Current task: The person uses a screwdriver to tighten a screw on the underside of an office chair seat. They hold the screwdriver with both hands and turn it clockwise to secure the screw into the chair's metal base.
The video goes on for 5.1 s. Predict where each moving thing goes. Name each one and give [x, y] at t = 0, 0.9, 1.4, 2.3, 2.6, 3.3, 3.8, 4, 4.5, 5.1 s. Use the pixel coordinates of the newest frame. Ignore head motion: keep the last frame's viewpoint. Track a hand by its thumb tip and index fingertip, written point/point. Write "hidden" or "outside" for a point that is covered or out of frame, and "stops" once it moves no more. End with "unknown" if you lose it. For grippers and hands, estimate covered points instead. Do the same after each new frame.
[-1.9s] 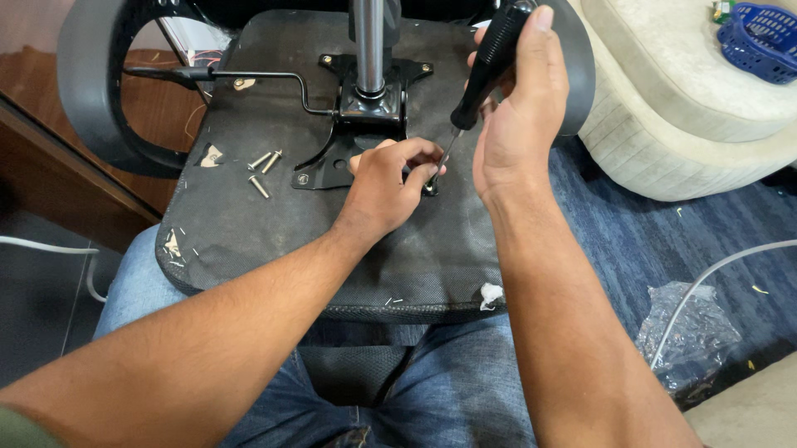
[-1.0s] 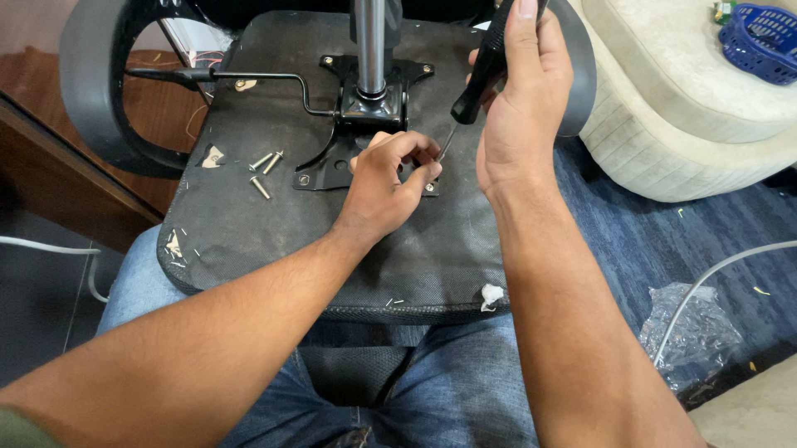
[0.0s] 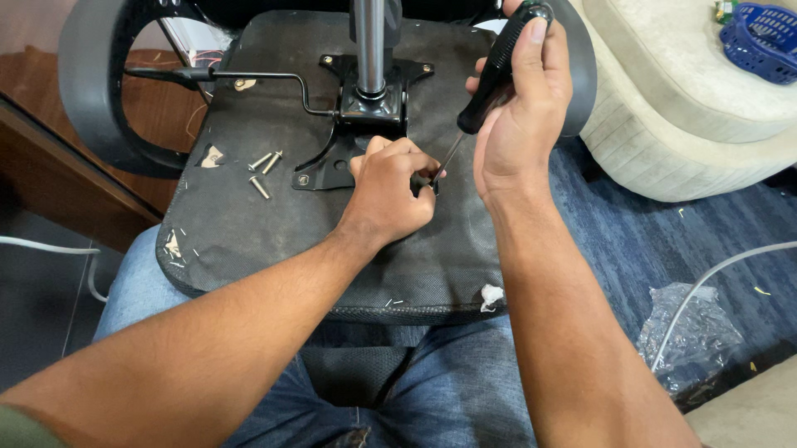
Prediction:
black-handled screwdriver: [482, 95] [480, 97] [482, 94] [480, 96] [484, 94] [498, 105] stops
left hand: [424, 191]/[439, 178] [414, 172]/[436, 168] [419, 188]/[437, 169] [427, 198]/[435, 176] [425, 195]/[433, 178] [433, 196]/[427, 171] [434, 196]/[425, 169] [434, 195]/[423, 174] [429, 201]/[424, 171] [440, 202]/[420, 169]
right hand: [543, 25]/[507, 8] [521, 32]/[500, 27] [521, 32]/[502, 20] [524, 32]/[495, 18] [533, 28]/[503, 15] [538, 42]/[511, 32] [540, 44]/[512, 34] stops

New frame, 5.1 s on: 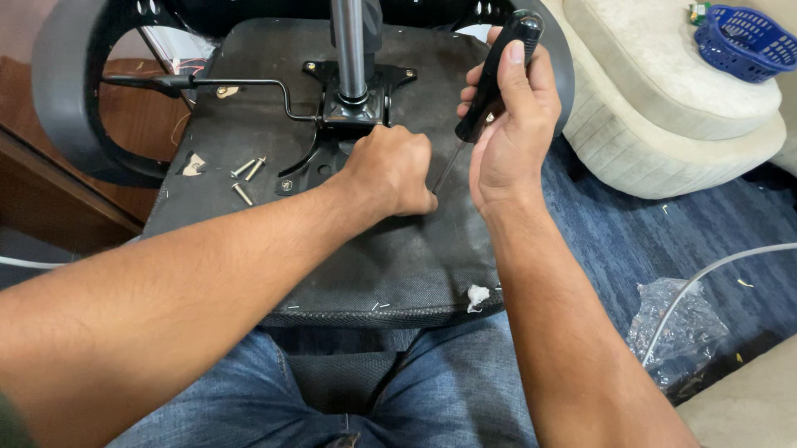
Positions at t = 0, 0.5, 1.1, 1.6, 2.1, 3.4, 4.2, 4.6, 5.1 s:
black-handled screwdriver: [481, 106] [481, 106] [482, 104] [482, 104] [481, 103] [487, 108] [498, 136] [499, 151] [503, 159]
left hand: [425, 203]/[405, 171] [424, 192]/[406, 176] [410, 192]/[402, 183] [415, 184]/[400, 183] [417, 191]/[411, 187] [415, 198]/[414, 184] [410, 195]/[405, 184] stops
right hand: [519, 46]/[490, 36] [521, 45]/[491, 37] [525, 46]/[492, 38] [524, 45]/[492, 37] [520, 44]/[489, 35] [544, 47]/[513, 36] [578, 89]/[533, 89] [577, 117]/[538, 116] [584, 132]/[542, 131]

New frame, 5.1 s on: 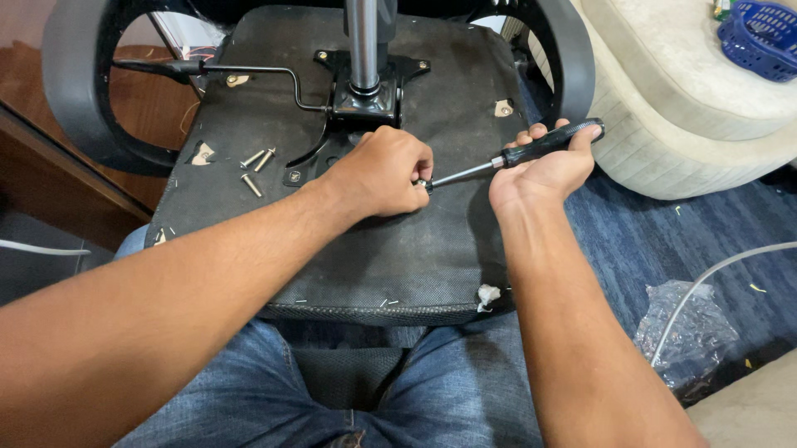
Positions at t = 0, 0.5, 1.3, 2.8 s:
black-handled screwdriver: [517, 156] [521, 158] [517, 150] [442, 113]
silver screw: [422, 183] [412, 174] [391, 157] hidden
left hand: [416, 187]/[417, 178] [426, 187]/[421, 177] [398, 158]/[393, 151] [306, 162]/[302, 151]
right hand: [603, 129]/[559, 127] [606, 132]/[562, 127] [606, 119]/[562, 114] [483, 50]/[453, 42]

